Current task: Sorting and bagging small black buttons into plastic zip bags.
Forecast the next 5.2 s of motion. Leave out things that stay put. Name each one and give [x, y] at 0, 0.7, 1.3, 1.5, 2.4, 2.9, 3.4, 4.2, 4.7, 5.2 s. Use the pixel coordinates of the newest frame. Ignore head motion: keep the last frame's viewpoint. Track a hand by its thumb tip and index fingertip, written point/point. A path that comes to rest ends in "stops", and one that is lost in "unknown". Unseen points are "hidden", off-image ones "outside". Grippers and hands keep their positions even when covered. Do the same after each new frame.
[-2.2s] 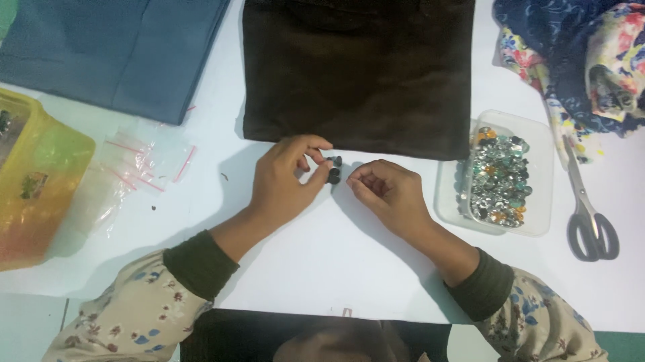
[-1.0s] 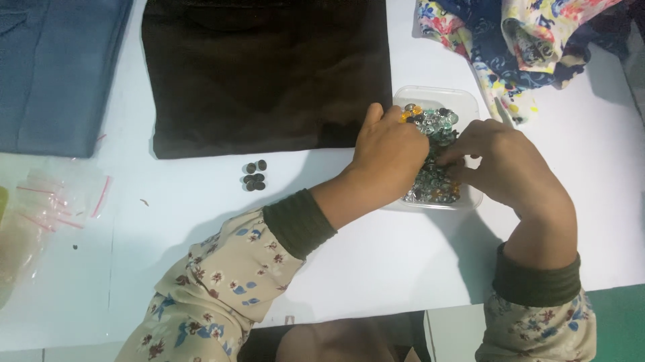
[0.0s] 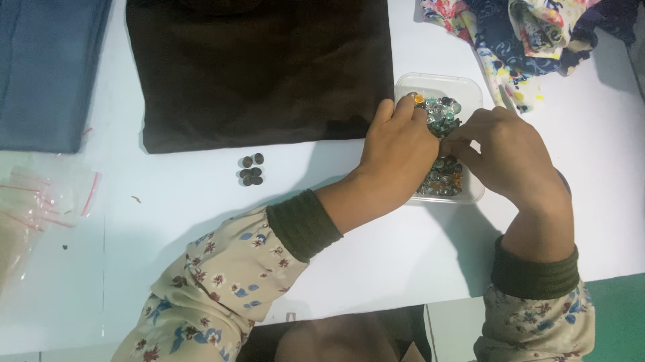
small clear zip bag: hidden hidden hidden hidden hidden hidden hidden outside outside [49, 221]
small black button: hidden hidden [301, 181] [270, 191] [258, 192] stops
small black button: hidden hidden [292, 156] [239, 183] [248, 193] stops
left hand: [415, 142]/[420, 149] [417, 132]/[428, 124] [275, 164]/[275, 148] [224, 192]/[221, 173] [222, 201]/[214, 179] [95, 208]/[68, 197] outside outside outside [12, 215]/outside
right hand: [454, 145]/[447, 149] [444, 134]/[447, 134] [299, 184]/[298, 180] [264, 191]/[267, 191] [248, 186]/[254, 185] [161, 244]/[157, 237] [14, 260]/outside [10, 250]/outside outside [53, 179]/[43, 171]

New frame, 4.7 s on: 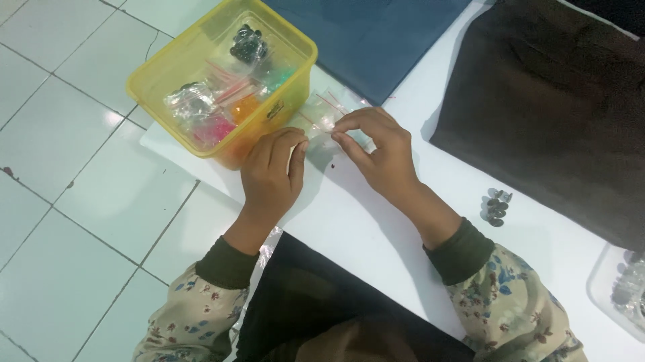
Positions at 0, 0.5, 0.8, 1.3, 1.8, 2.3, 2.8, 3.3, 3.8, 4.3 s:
small clear zip bag: [321, 141] [444, 161] [540, 170] [535, 178] [528, 184] [526, 189] [525, 189] [529, 189] [518, 166] [517, 166]
left hand: [306, 143]/[305, 138] [457, 148]/[456, 133] [562, 155]/[565, 149] [538, 162]/[533, 160] [544, 182]/[524, 172] [540, 207]/[532, 180] [537, 198]/[523, 168] [532, 211]/[553, 176] [527, 195]/[546, 148] [529, 198]/[547, 152]
right hand: [336, 132]/[332, 130] [467, 137]/[468, 129] [565, 150]/[577, 140] [567, 166]/[576, 153] [552, 178]/[561, 170] [540, 196]/[546, 188] [535, 202]/[543, 193] [546, 204]/[542, 195] [536, 200]/[531, 186] [539, 199]/[539, 191]

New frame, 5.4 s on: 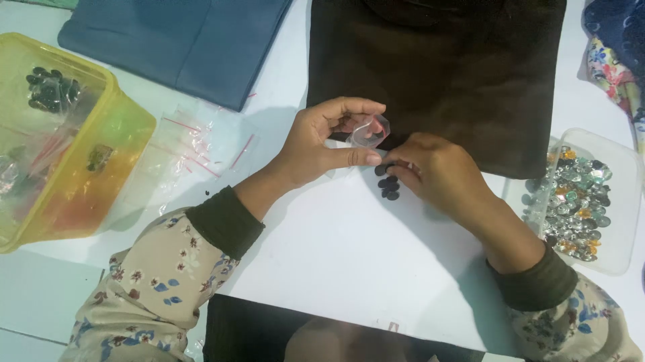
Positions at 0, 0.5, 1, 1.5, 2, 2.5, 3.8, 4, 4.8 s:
small clear zip bag: [363, 141] [373, 154] [361, 137] [365, 145] [376, 155] [367, 145] [374, 154] [369, 148] [370, 149]
small black button: [388, 166] [396, 144] hidden hidden hidden hidden hidden hidden hidden
small black button: [380, 170] [380, 170] [380, 170] [380, 173] [413, 136] hidden hidden hidden hidden
small black button: [391, 179] [391, 179] [391, 179] [391, 179] [391, 179] [391, 179] [411, 146] hidden hidden
small black button: [383, 184] [383, 184] [383, 184] [383, 184] [383, 184] [383, 184] [383, 184] [383, 184] [402, 160]
left hand: [382, 163]/[382, 110] [393, 185]/[396, 128] [382, 154]/[378, 103] [386, 162]/[384, 113] [392, 180]/[395, 127] [386, 163]/[385, 117] [391, 174]/[393, 127] [389, 167]/[389, 121] [388, 168]/[389, 122]
right hand: [394, 167]/[389, 156] [397, 145]/[400, 137] [391, 164]/[391, 153] [384, 173]/[383, 170] [418, 139]/[427, 132] [408, 165]/[399, 162] [416, 150]/[420, 137] [399, 175]/[394, 172] [406, 158]/[403, 154]

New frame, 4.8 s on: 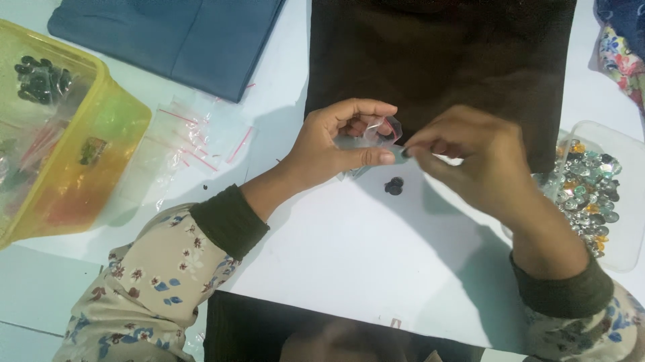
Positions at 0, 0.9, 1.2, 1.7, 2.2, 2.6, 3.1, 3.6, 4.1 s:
small clear zip bag: [373, 141] [374, 142] [375, 142] [382, 154] [376, 141] [375, 142] [384, 157] [372, 137] [374, 138]
small black button: [397, 182] [398, 182] [400, 181] [404, 137] hidden hidden hidden hidden hidden
small black button: [396, 190] [396, 190] [396, 190] [396, 190] [398, 181] [406, 172] [409, 141] hidden hidden
small black button: [388, 187] [388, 187] [388, 187] [388, 187] [388, 187] [388, 187] [389, 182] [389, 179] [413, 153]
left hand: [391, 160]/[393, 113] [393, 161]/[395, 115] [395, 161]/[395, 113] [402, 178]/[406, 129] [394, 160]/[395, 114] [395, 161]/[395, 115] [400, 184]/[409, 133] [390, 152]/[392, 110] [390, 155]/[394, 110]
right hand: [410, 150]/[407, 146] [407, 178]/[403, 183] [407, 181]/[408, 178] [413, 143]/[414, 130] [400, 191]/[401, 180] [412, 177]/[413, 173] [414, 151]/[412, 135] [389, 191]/[386, 174] [417, 159]/[412, 154]

